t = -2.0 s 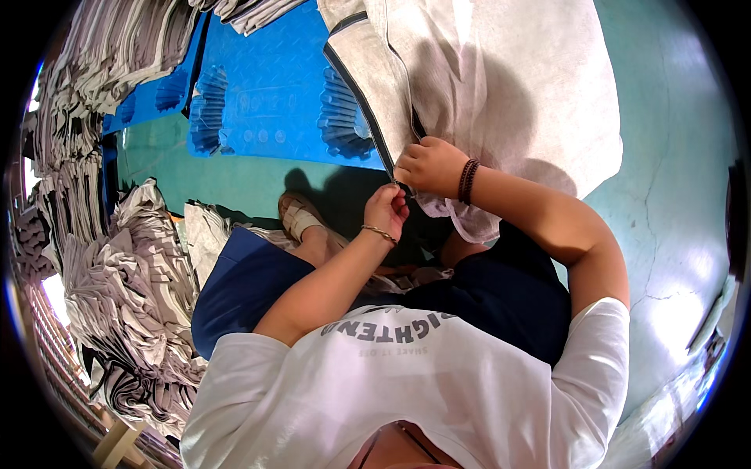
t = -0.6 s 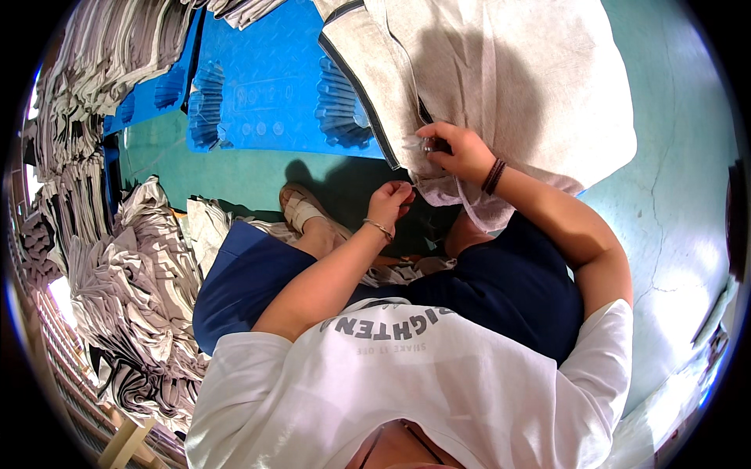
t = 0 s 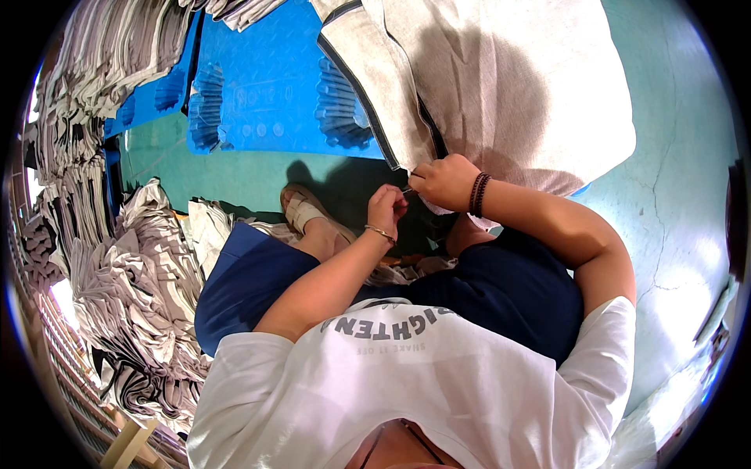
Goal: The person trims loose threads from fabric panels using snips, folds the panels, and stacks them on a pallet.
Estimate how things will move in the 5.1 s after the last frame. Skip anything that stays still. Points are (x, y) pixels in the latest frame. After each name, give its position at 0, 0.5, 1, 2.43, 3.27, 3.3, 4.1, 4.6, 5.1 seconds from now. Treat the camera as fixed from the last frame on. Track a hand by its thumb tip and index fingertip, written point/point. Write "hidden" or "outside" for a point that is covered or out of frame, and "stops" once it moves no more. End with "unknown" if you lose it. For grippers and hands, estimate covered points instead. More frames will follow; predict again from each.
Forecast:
beige fabric panel with black trim: (487, 84) (487, 84) (484, 65) (484, 49) (480, 58) (482, 59) (488, 62) (490, 64) (482, 71)
small metal thread snips: (415, 182) (425, 131) (467, 132) (431, 169) (452, 96) (455, 86) (464, 47) (472, 46) (434, 158)
left hand: (397, 192)/(395, 193) (383, 199)/(380, 194) (427, 180)/(427, 173) (335, 13)/(310, 5) (385, 42)/(384, 29) (388, 49)/(388, 36) (407, 63)/(416, 52) (409, 61)/(414, 51) outside
right hand: (426, 188)/(427, 185) (432, 142)/(429, 121) (457, 137)/(461, 122) (439, 180)/(425, 146) (447, 117)/(449, 89) (449, 104)/(454, 78) (469, 61)/(480, 42) (471, 59)/(484, 47) (440, 176)/(446, 146)

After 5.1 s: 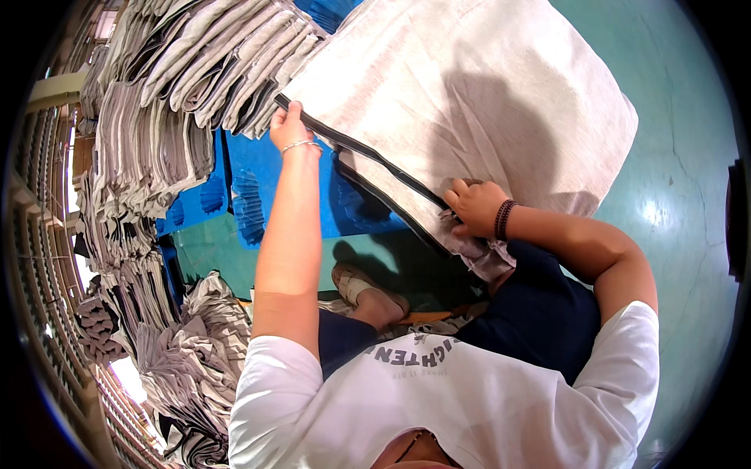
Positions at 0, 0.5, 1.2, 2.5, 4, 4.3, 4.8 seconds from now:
small metal thread snips: (452, 215) (532, 121) (436, 124) (443, 136) (399, 114) (404, 150) (402, 237)
left hand: (296, 101)/(294, 102) (333, 121)/(336, 109) (423, 167)/(425, 152) (513, 221)/(515, 188) (369, 142)/(363, 118) (353, 144)/(346, 125) (353, 148)/(345, 131)
right hand: (461, 229)/(459, 200) (527, 137)/(525, 129) (436, 134)/(421, 115) (440, 142)/(425, 130) (390, 123)/(393, 114) (395, 167)/(399, 154) (414, 238)/(410, 229)

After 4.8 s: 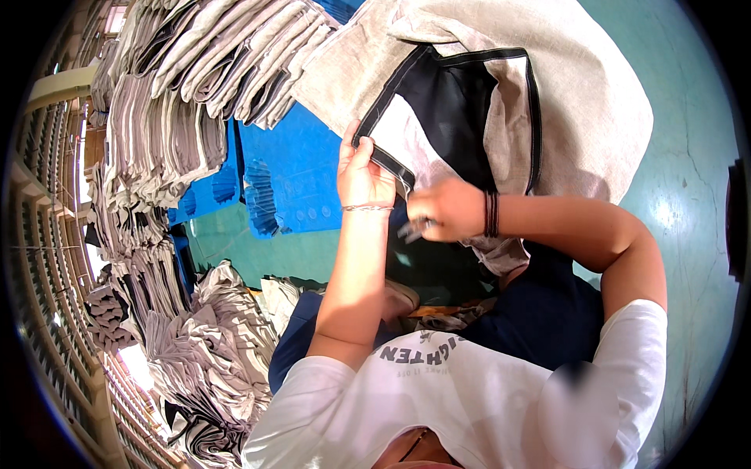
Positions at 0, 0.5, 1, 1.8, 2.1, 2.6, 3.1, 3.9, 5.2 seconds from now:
small metal thread snips: (414, 229) (470, 294) (434, 153) (428, 137) (428, 136) (424, 228) (422, 146) (450, 187) (483, 110)
left hand: (367, 138)/(359, 121) (350, 140)/(343, 125) (384, 154)/(374, 135) (401, 149)/(396, 136) (401, 154)/(398, 140) (380, 150)/(379, 136) (390, 151)/(388, 140) (298, 186)/(306, 184) (393, 183)/(387, 173)
right hand: (426, 231)/(422, 221) (475, 282)/(470, 279) (426, 162)/(415, 144) (429, 140)/(419, 132) (427, 141)/(424, 133) (428, 229)/(420, 220) (436, 152)/(428, 135) (457, 190)/(449, 179) (485, 118)/(469, 105)

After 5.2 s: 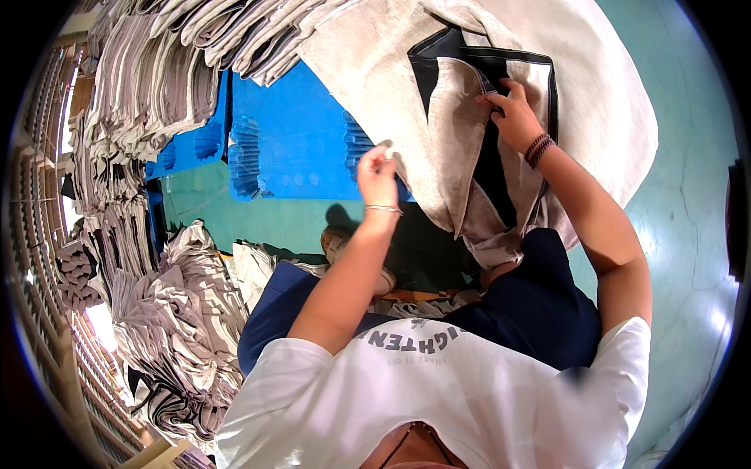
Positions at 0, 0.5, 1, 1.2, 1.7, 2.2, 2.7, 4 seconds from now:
beige fabric panel with black trim: (481, 106) (485, 100) (498, 98) (500, 97) (500, 111) (496, 101) stops
small metal thread snips: (495, 103) (557, 78) (528, 88) (514, 86) (496, 97) (459, 138) (435, 191) (435, 192)
left hand: (390, 159)/(385, 148) (407, 154)/(387, 131) (500, 196)/(504, 154) (493, 210)/(506, 172) (471, 217)/(478, 217) (409, 129)/(398, 116) (419, 90)/(402, 76) (418, 90)/(412, 79)
right hand: (496, 112)/(482, 95) (555, 84)/(552, 66) (518, 93)/(508, 85) (508, 91)/(498, 80) (495, 109)/(480, 98) (457, 150)/(440, 134) (449, 189)/(437, 181) (451, 193)/(436, 184)

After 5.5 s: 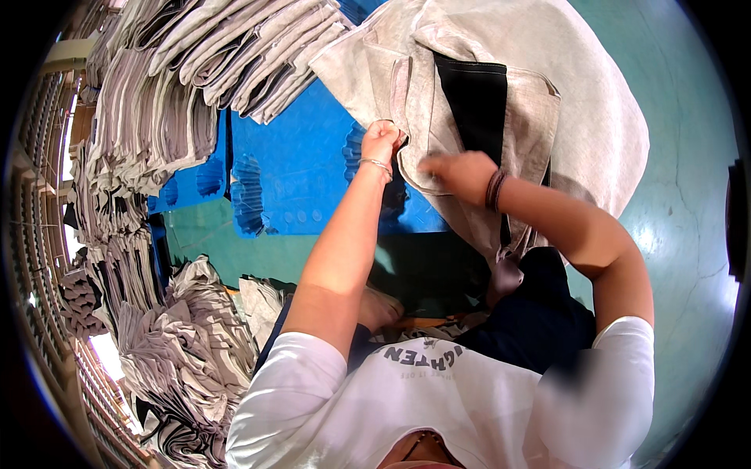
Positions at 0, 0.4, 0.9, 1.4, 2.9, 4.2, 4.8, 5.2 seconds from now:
small metal thread snips: (434, 174) (404, 114) (400, 121) (417, 112) (379, 102) (561, 109) (421, 166) (509, 130)
left hand: (397, 128)/(394, 127) (400, 126)/(398, 125) (400, 124)/(398, 125) (395, 129)/(393, 129) (361, 122)/(363, 115) (342, 133)/(320, 126) (350, 137)/(344, 132) (344, 145)/(346, 131)
right hand: (441, 182)/(425, 169) (418, 121)/(416, 114) (416, 126)/(415, 121) (435, 115)/(426, 111) (405, 109)/(391, 95) (549, 108)/(551, 110) (410, 166)/(398, 157) (500, 134)/(494, 123)

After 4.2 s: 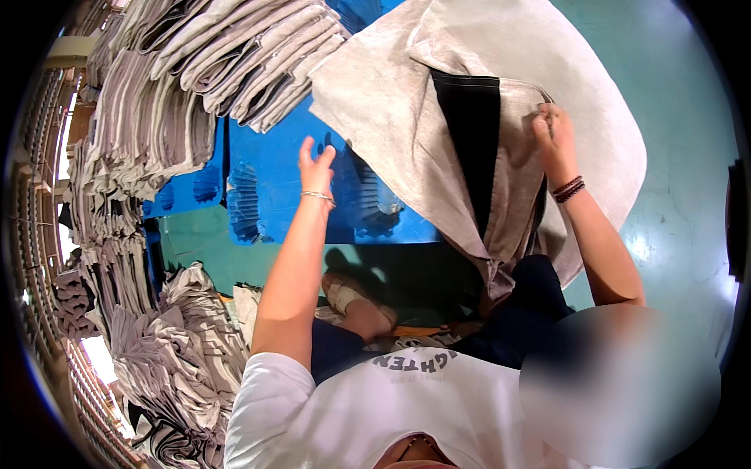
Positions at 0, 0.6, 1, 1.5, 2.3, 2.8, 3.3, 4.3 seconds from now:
beige fabric panel with black trim: (487, 127) (480, 134) (478, 133) (487, 134) (480, 131) (461, 130) (476, 139) (474, 167)
small metal thread snips: (548, 121) (410, 180) (496, 143) (415, 182) (435, 248) (628, 170) (628, 191) (626, 229)
left hand: (332, 146)/(311, 139) (340, 151)/(334, 145) (335, 159)/(337, 144) (364, 153)/(371, 145) (394, 134)/(373, 128) (335, 153)/(310, 145) (465, 300)/(457, 293) (371, 294)/(388, 294)
right hand: (536, 120)/(538, 122) (399, 179)/(387, 171) (487, 147)/(482, 136) (411, 189)/(405, 188) (432, 257)/(430, 249) (614, 160)/(613, 158) (613, 205)/(590, 194) (624, 220)/(606, 205)

